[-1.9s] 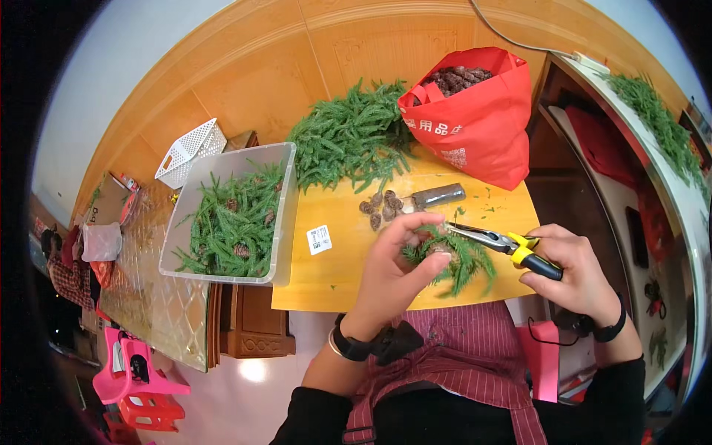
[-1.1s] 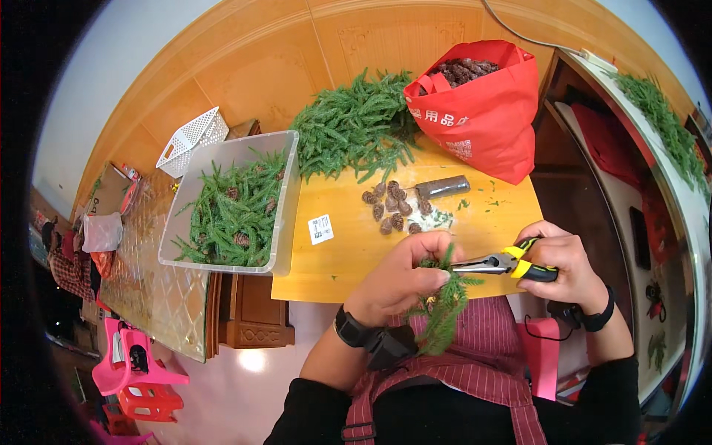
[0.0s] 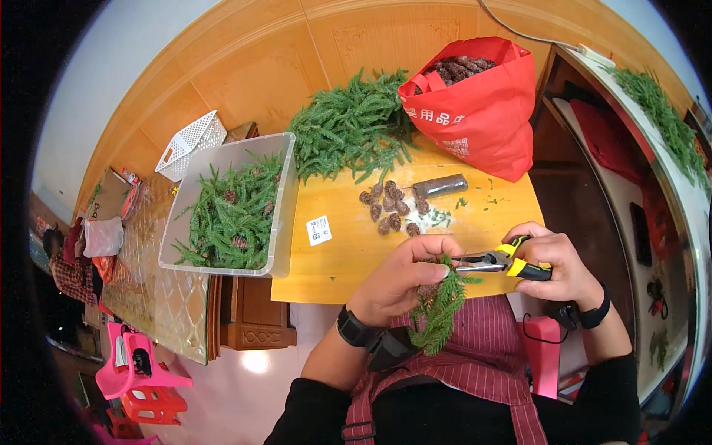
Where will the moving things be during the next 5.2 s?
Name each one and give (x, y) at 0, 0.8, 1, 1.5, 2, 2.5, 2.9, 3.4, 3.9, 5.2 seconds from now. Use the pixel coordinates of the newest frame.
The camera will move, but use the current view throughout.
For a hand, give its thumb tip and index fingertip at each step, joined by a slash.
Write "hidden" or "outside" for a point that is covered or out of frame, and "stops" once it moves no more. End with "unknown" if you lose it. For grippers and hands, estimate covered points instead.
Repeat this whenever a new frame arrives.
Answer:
green pine sprig with pine cone: (441, 303) (441, 256) (450, 277) (436, 301) (444, 271) (433, 297) (434, 300) (445, 280) (441, 287) (427, 298)
left hand: (440, 272)/(455, 261) (446, 253)/(438, 238) (446, 256)/(445, 237) (445, 271)/(456, 263) (442, 254)/(440, 240) (443, 269)/(455, 254) (446, 270)/(459, 263) (455, 267)/(454, 250) (447, 258)/(449, 241) (441, 262)/(447, 252)
right hand: (517, 294)/(527, 274) (517, 283)/(531, 272) (520, 283)/(526, 267) (516, 293)/(524, 273) (516, 281)/(526, 270) (515, 292)/(524, 272) (516, 293)/(526, 273) (518, 278)/(533, 270) (517, 287)/(524, 272) (509, 287)/(521, 273)

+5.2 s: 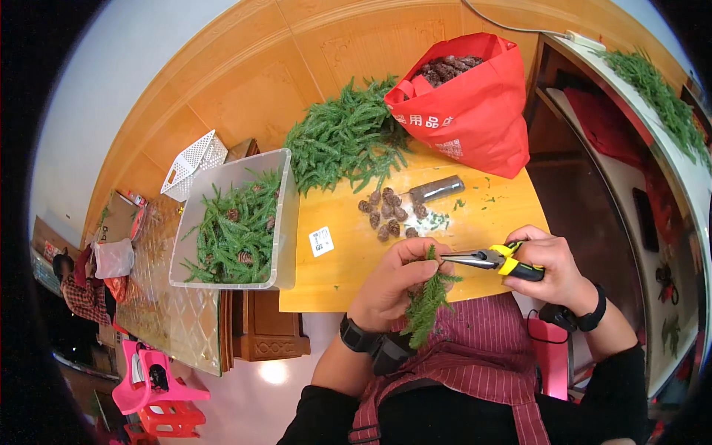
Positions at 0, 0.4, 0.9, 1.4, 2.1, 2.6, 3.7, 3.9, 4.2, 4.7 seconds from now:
yellow and black needle-nose pliers: (497, 260) (497, 256) (497, 255) (512, 214) (501, 234) (503, 238) (498, 216) (497, 215) (498, 218) (500, 225)
green pine sprig with pine cone: (427, 300) (432, 273) (441, 251) (441, 215) (441, 215) (444, 241) (445, 233) (444, 236) (447, 238) (443, 246)
left hand: (433, 266)/(440, 255) (435, 259)/(433, 249) (433, 257)/(437, 244) outside (461, 439)/(458, 414) (438, 264)/(436, 231) (438, 240)/(435, 215) (436, 236)/(432, 213) (438, 238)/(434, 216) (432, 242)/(431, 225)
right hand: (507, 286)/(518, 271) (505, 288)/(513, 270) (501, 285)/(515, 272) (521, 242)/(535, 233) (517, 258)/(529, 247) (519, 264)/(534, 255) (517, 242)/(533, 230) (515, 238)/(533, 228) (519, 246)/(535, 231) (519, 253)/(536, 236)

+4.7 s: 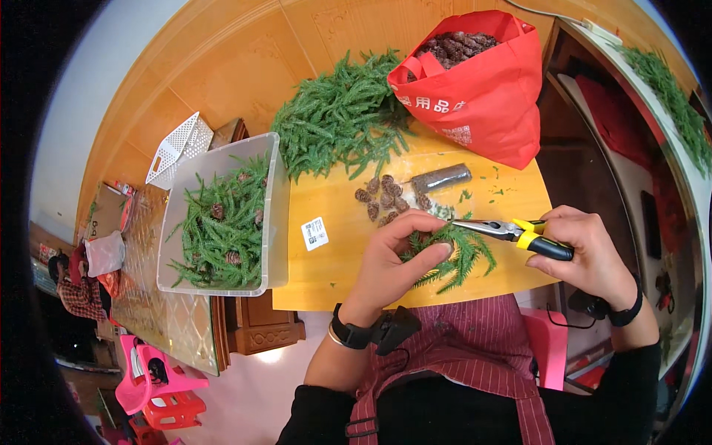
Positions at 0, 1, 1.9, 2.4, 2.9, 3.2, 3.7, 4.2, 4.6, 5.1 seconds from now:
yellow and black needle-nose pliers: (516, 234) (512, 240) (512, 241) (519, 276) (533, 270) (519, 235) (508, 236) (509, 238) (509, 235) (507, 242)
green pine sprig with pine cone: (451, 250) (443, 252) (443, 252) (440, 262) (434, 253) (442, 256) (440, 251) (440, 253) (443, 257) (440, 274)
left hand: (441, 251)/(442, 231) (440, 249)/(438, 234) (441, 250)/(439, 236) (440, 266)/(449, 252) (429, 256)/(429, 239) (437, 253)/(433, 231) (435, 243)/(427, 228) (435, 242)/(432, 228) (437, 241)/(433, 231) (436, 254)/(436, 247)
right hand: (535, 267)/(554, 249) (529, 268)/(546, 255) (529, 268)/(550, 258) (543, 287)/(554, 295) (555, 309)/(548, 305) (536, 278)/(555, 255) (526, 270)/(536, 251) (529, 269)/(548, 257) (528, 272)/(545, 254) (523, 273)/(542, 257)

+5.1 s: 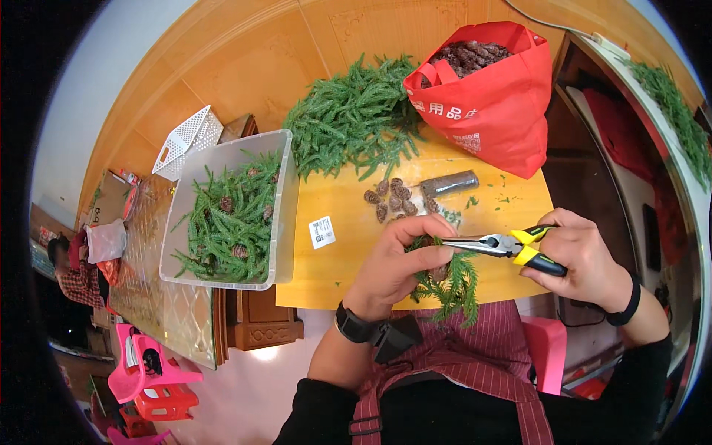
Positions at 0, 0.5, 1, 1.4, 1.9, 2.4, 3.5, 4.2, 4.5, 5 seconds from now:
yellow and black needle-nose pliers: (513, 247) (520, 238) (521, 243) (520, 238) (521, 240) (518, 246) (528, 223) (529, 226) (505, 226) (504, 217)
green pine sprig with pine cone: (447, 276) (450, 269) (448, 290) (456, 271) (457, 264) (453, 277) (425, 264) hidden hidden hidden
left hand: (445, 254)/(446, 248) (447, 257)/(446, 232) (449, 269)/(455, 248) (456, 262)/(443, 241) (458, 256)/(444, 241) (451, 258)/(441, 244) (418, 253)/(410, 239) (207, 200)/(195, 179) (353, 185)/(359, 168) (376, 162)/(376, 154)
right hand: (527, 277)/(546, 262) (533, 280)/(543, 254) (532, 271)/(546, 248) (533, 269)/(546, 246) (531, 267)/(548, 250) (527, 274)/(546, 253) (541, 261)/(535, 247) (543, 255)/(547, 241) (523, 264)/(523, 245) (504, 268)/(502, 249)

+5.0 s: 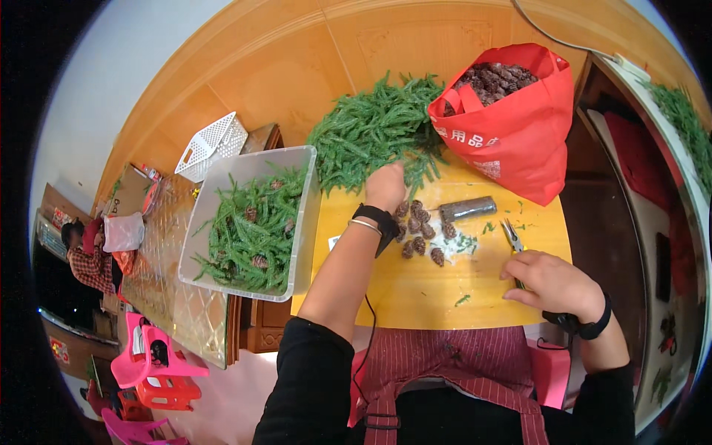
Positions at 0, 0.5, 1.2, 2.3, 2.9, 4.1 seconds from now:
green pine sprig: (414, 169) (409, 179) (448, 214) (458, 225) (468, 224) (465, 249)
left hand: (398, 182)/(398, 174) (387, 181)/(391, 171) (428, 214)/(425, 197) (438, 223)/(440, 207) (450, 233)/(452, 220) (461, 248)/(464, 228)
right hand: (514, 296)/(513, 278) (480, 246)/(477, 228) (467, 223)/(463, 202) (483, 227)/(480, 203) (470, 246)/(480, 225) (483, 229)/(477, 208)

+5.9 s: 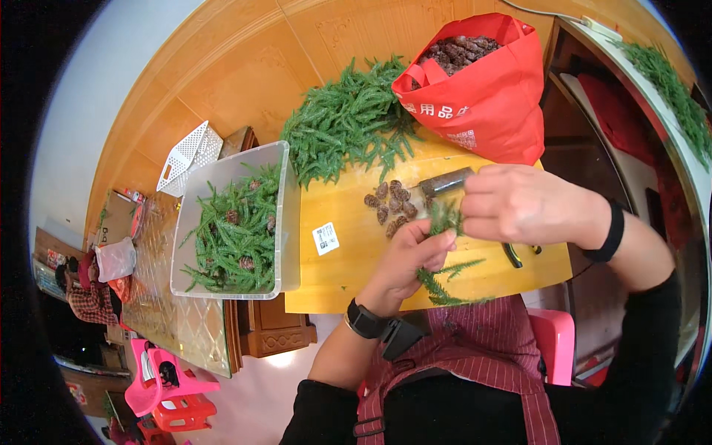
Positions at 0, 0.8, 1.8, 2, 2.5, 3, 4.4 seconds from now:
green pine sprig: (443, 245) (444, 223) (446, 214) (450, 218) (455, 221) (462, 222) (459, 235)
left hand: (449, 231)/(449, 236) (428, 209)/(441, 205) (432, 204)/(429, 190) (437, 210)/(434, 197) (441, 212)/(431, 203) (441, 211)/(437, 203) (456, 228)/(456, 219)
right hand: (488, 227)/(482, 217) (471, 248)/(455, 247) (459, 211)/(442, 185) (460, 211)/(449, 192) (462, 217)/(458, 194) (465, 211)/(461, 185) (469, 245)/(501, 231)

